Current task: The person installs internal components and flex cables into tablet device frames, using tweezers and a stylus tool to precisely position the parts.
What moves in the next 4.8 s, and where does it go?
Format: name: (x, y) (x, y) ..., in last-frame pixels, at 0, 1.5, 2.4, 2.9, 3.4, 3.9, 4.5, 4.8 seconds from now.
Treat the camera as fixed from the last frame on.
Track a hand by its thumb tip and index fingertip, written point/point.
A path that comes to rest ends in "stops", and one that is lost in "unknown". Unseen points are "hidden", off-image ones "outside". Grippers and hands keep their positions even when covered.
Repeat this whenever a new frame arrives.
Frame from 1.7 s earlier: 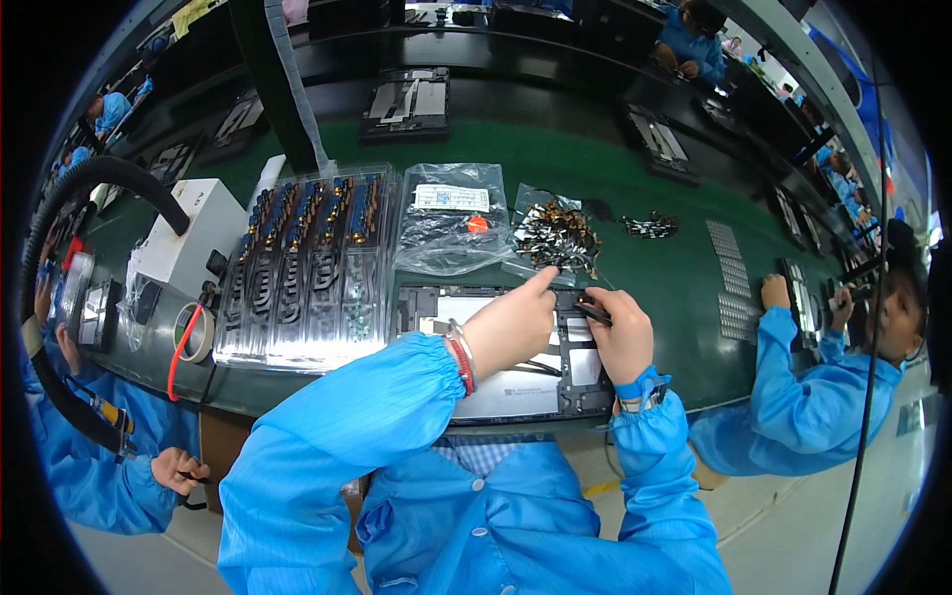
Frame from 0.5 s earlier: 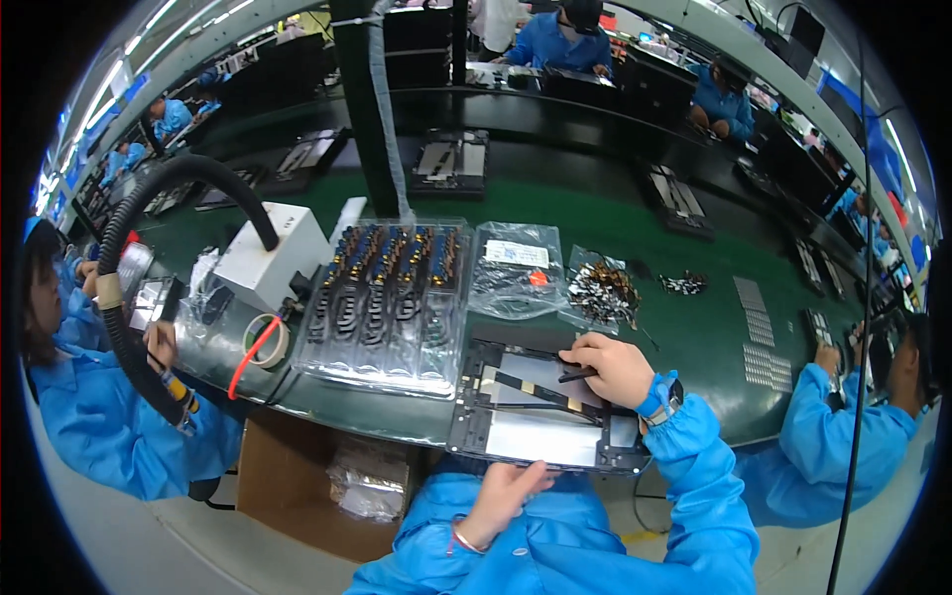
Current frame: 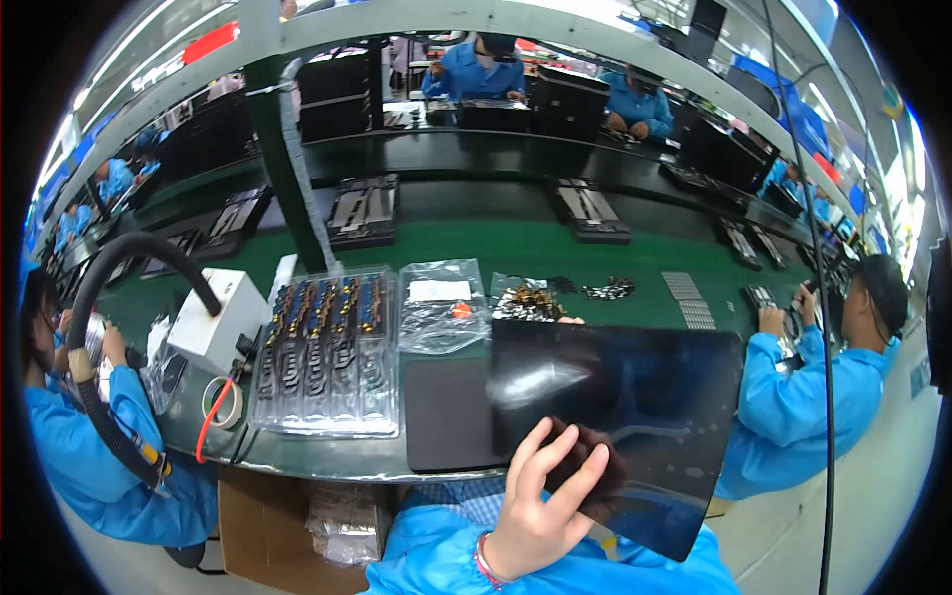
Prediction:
tablet frame with flex cables: (617, 424) (494, 412) (450, 216) (419, 206) stops
tablet frame with silver panels: (364, 210) (364, 210) (364, 210) (364, 210) (364, 210) (233, 124) (461, 463) (517, 430)
black tweezers: hidden (591, 404) (524, 212) (528, 203) (556, 282) (598, 437) (609, 396) (628, 413)
left hand: (585, 493)/(600, 452) (424, 484)/(400, 453) (340, 481)/(346, 458) (246, 265)/(252, 257) (260, 236)/(272, 232) (238, 197)/(214, 196) (387, 528)/(330, 468) (450, 501)/(402, 449)
right hand: (579, 355)/(576, 311) (582, 415)/(578, 379) (500, 211)/(506, 218) (511, 213)/(508, 213) (563, 398)/(544, 404) (549, 450)/(529, 454) (576, 421)/(551, 396) (595, 425)/(583, 415)

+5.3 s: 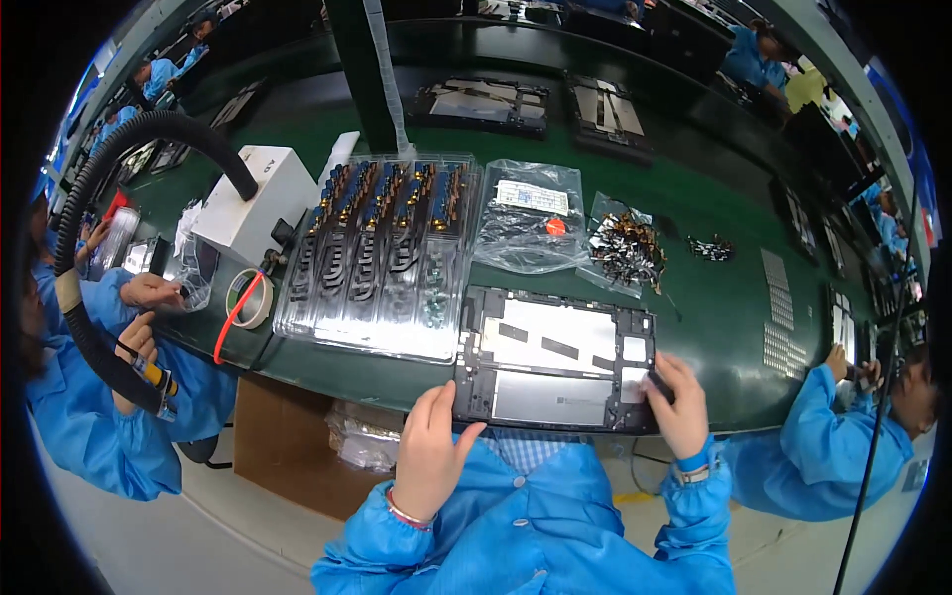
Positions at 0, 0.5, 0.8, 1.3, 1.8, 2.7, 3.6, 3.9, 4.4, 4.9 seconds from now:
black tweezers: (660, 385) (579, 265) (588, 257) (592, 257) (591, 255) (694, 336) (245, 383) (420, 475) (625, 300) (617, 318)
left hand: (478, 432)/(449, 385) (548, 309)/(530, 277) (549, 312)/(531, 277) (549, 315)/(532, 277) (546, 314)/(531, 277) (542, 313)/(528, 279) (216, 405)/(216, 379) (236, 419)/(237, 388) (554, 324)/(561, 291) (548, 333)/(566, 298)
right hand: (659, 380)/(664, 355) (553, 269)/(549, 251) (564, 263)/(561, 245) (564, 263)/(560, 249) (562, 263)/(558, 252) (662, 336)/(657, 324) (212, 394)/(213, 398) (383, 506)/(363, 490) (592, 307)/(587, 293) (589, 317)/(587, 300)

